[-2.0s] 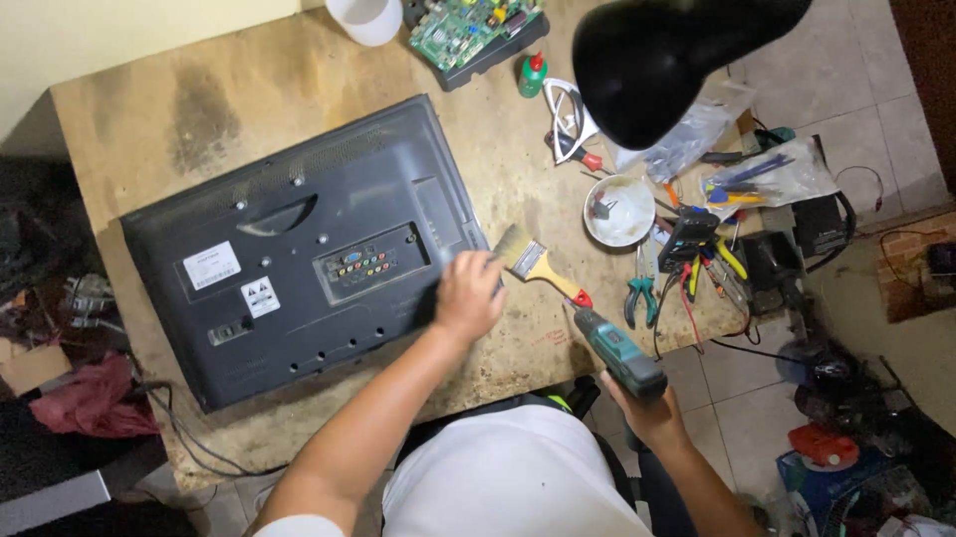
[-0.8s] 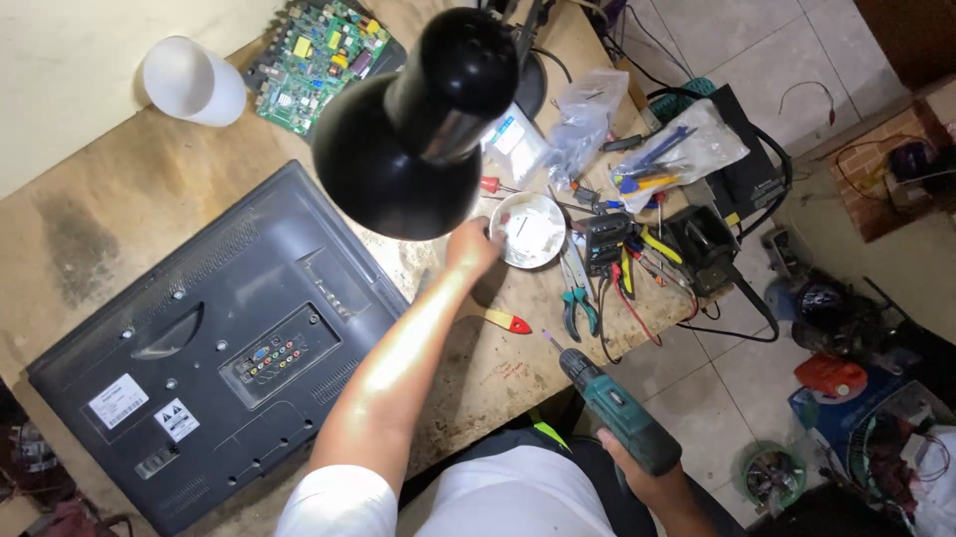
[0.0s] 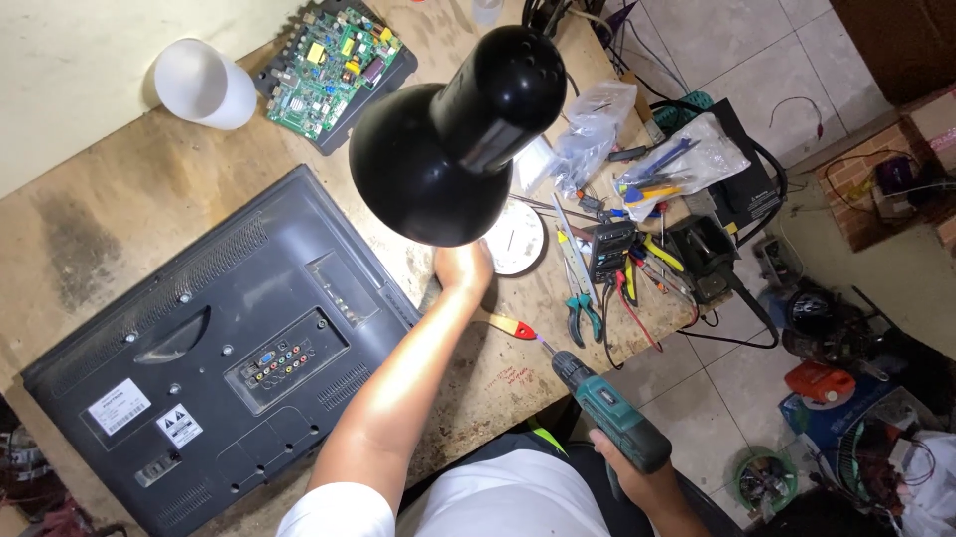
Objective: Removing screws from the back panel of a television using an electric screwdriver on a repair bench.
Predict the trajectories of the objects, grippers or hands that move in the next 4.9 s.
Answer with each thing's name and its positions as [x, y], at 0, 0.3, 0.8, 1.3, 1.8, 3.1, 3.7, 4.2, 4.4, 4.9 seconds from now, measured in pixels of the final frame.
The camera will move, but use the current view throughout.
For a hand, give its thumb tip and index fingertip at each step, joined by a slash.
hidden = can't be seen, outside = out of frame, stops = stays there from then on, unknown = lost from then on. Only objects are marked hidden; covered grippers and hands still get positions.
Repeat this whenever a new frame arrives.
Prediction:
teal and black cordless drill: [612, 413] [619, 418] [623, 422] [622, 416] [617, 410] [605, 381] [473, 404] [445, 395] [440, 401] [420, 388]
small white bowl: [508, 237] [514, 236] [504, 235] [521, 230] [483, 244] [475, 240] stops
black desk lamp: [448, 146] [448, 146] [448, 146] [448, 146] [448, 146] [482, 136] [426, 137] stops
left hand: [478, 238]/[475, 238] [508, 238]/[508, 237] [546, 238]/[556, 217] [495, 228]/[487, 243] [453, 244]/[455, 237] [512, 189]/[437, 102] [377, 219]/[290, 176] [311, 437]/[287, 426] [320, 440]/[297, 430] [391, 401]/[366, 373]
right hand: [594, 437]/[597, 428] [600, 439]/[603, 413] [604, 444]/[608, 422] [603, 438]/[603, 424] [600, 432]/[601, 425] [583, 409]/[588, 378] [469, 433]/[493, 436] [437, 427]/[469, 417] [436, 433]/[466, 426] [411, 417]/[451, 411]

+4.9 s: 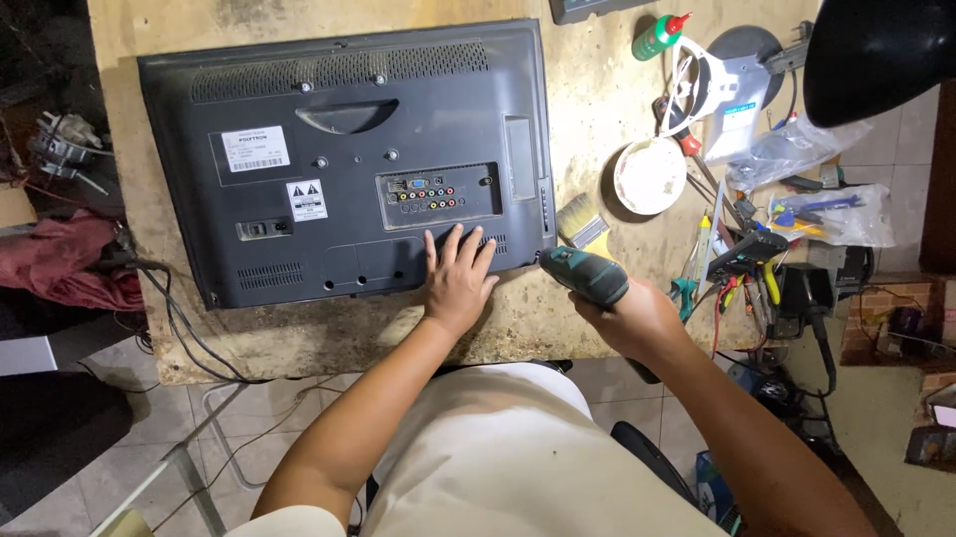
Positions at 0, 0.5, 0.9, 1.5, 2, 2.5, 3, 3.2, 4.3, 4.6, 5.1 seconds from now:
teal and black cordless drill: [586, 277] [586, 279] [589, 281] [610, 291] [694, 322] [737, 324] [637, 327] [537, 331] [455, 303] [451, 301] [467, 336]
left hand: [492, 281]/[492, 244] [489, 279]/[492, 244] [487, 278]/[491, 244] [498, 277]/[493, 243] [583, 251]/[589, 244] [620, 196]/[620, 187] [537, 287]/[539, 300] [463, 288]/[472, 291] [445, 282]/[455, 278] [445, 282]/[454, 278] [431, 297]/[438, 295]
right hand: [574, 297]/[596, 310] [579, 300]/[595, 315] [583, 299]/[596, 315] [596, 317]/[607, 337] [672, 338]/[656, 347] [715, 334]/[694, 342] [620, 353]/[626, 353] [532, 365]/[538, 352] [439, 334]/[478, 331] [435, 332]/[477, 331] [451, 371]/[476, 354]

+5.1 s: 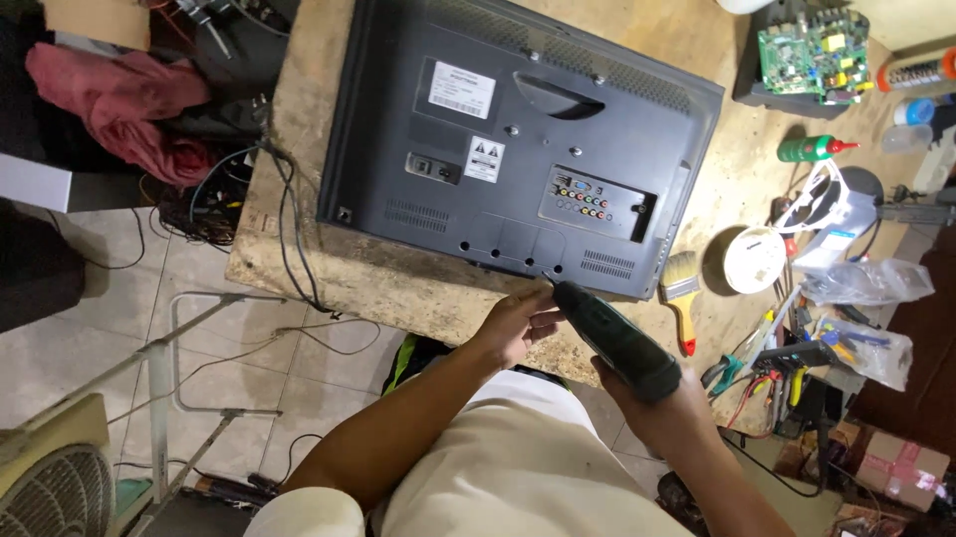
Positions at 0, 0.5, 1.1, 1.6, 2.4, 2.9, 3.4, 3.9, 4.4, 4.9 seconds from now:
teal and black cordless drill: [617, 340] [524, 302] [505, 277] [505, 301] [375, 236] stops
left hand: [548, 289]/[553, 289] [479, 264]/[487, 265] [482, 258]/[485, 258] [442, 260]/[452, 259] [388, 228]/[387, 218] stops
right hand: [597, 367]/[612, 359] [513, 336]/[539, 338] [490, 304]/[526, 317] [489, 329]/[509, 312] [365, 266]/[410, 270] [378, 268]/[421, 264] [364, 256]/[408, 258] [366, 264]/[414, 262] stops

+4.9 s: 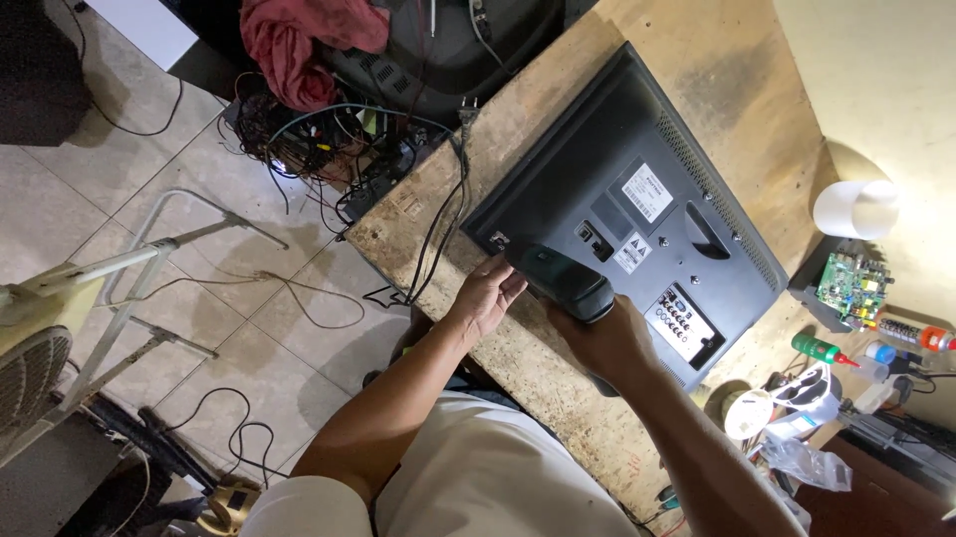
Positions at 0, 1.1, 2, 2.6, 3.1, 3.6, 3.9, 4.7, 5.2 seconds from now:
teal and black cordless drill: [563, 282] [561, 279] [629, 339] [756, 505] outside [744, 488] [763, 455] [829, 335] [807, 200]
left hand: [516, 255]/[517, 248] [517, 254]/[516, 248] [530, 266]/[536, 250] [690, 374]/[693, 369] [711, 413]/[713, 407] [682, 411]/[678, 407] [730, 332]/[729, 326] [709, 194]/[723, 179] [734, 179]/[736, 182]
right hand: [543, 304]/[573, 324] [546, 308]/[576, 320] [609, 374]/[613, 386] [737, 509]/[721, 507] outside [732, 492]/[718, 500] [751, 461]/[734, 468] [811, 345]/[803, 359] [796, 219]/[800, 249]

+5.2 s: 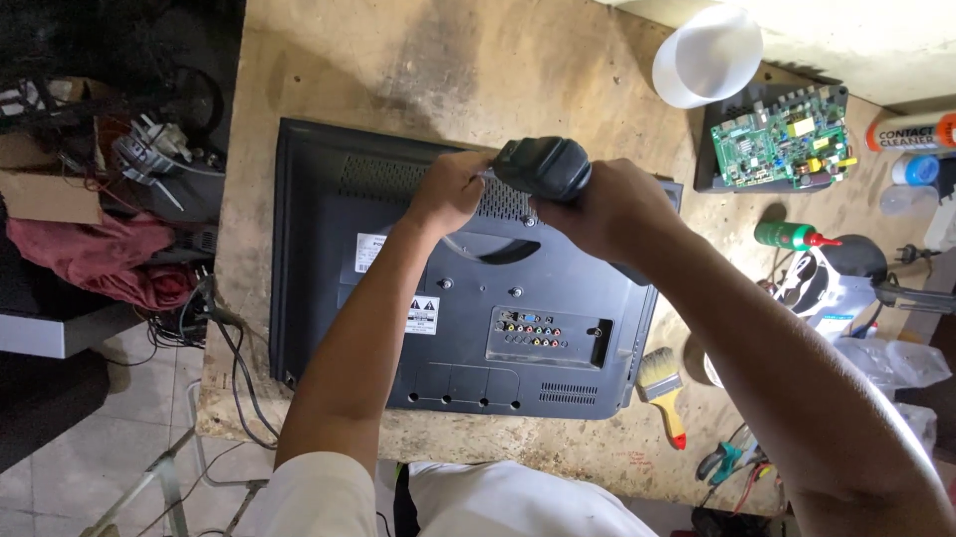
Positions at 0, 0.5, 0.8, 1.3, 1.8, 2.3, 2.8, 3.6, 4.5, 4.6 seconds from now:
teal and black cordless drill: [541, 169] [530, 177] [540, 167] [539, 169] [543, 158] [544, 162] [638, 240] [813, 525] [666, 484] [653, 483]
left hand: [488, 171]/[507, 161] [481, 171]/[501, 166] [484, 171]/[505, 166] [480, 172]/[500, 171] [469, 163]/[493, 147] [468, 159]/[493, 139] [497, 178]/[505, 153] [688, 361]/[693, 356] [587, 396]/[593, 390] [573, 392]/[583, 384]
right hand: [533, 204]/[581, 219] [522, 206]/[574, 215] [533, 201]/[582, 214] [532, 203]/[582, 217] [529, 194]/[569, 206] [532, 199]/[565, 212] [608, 270]/[619, 296] [786, 526]/[764, 535] [647, 515]/[657, 508] [633, 515]/[638, 498]

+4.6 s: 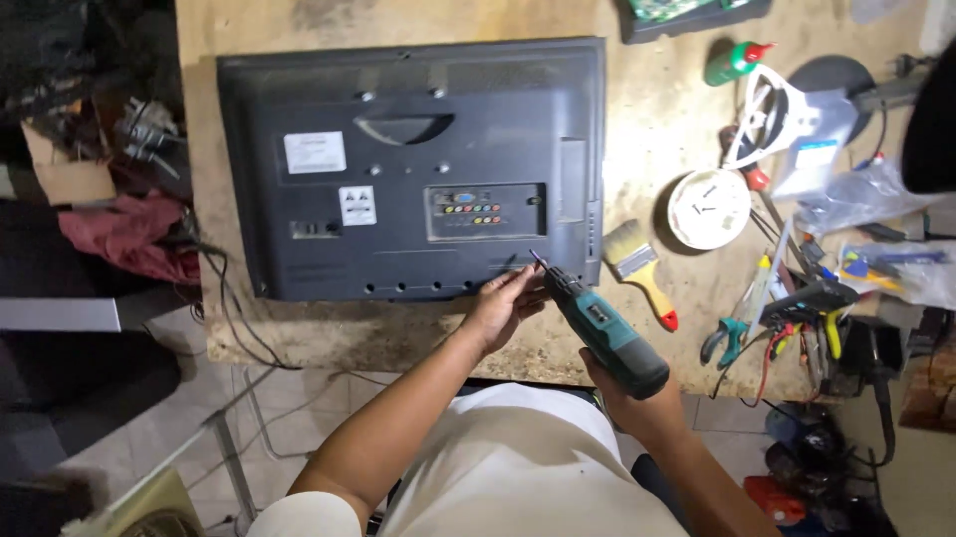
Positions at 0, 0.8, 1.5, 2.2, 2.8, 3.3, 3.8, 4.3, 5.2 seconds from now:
teal and black cordless drill: [608, 331] [532, 369] [545, 267] [521, 235] [519, 203] [522, 212] [567, 245] [531, 234] [524, 232]
left hand: [531, 270]/[544, 265] [471, 317]/[484, 303] [504, 229]/[513, 213] [501, 229]/[519, 221] [496, 221]/[490, 211] [493, 220]/[484, 200] [503, 209]/[499, 192] [491, 210]/[490, 195] [495, 206]/[496, 198]
right hand: [587, 362]/[599, 352] [521, 403]/[534, 393] [521, 291]/[540, 286] [495, 263]/[527, 272] [501, 231]/[538, 250] [501, 244]/[538, 267] [538, 276]/[552, 303] [506, 267]/[538, 277] [502, 262]/[538, 277]

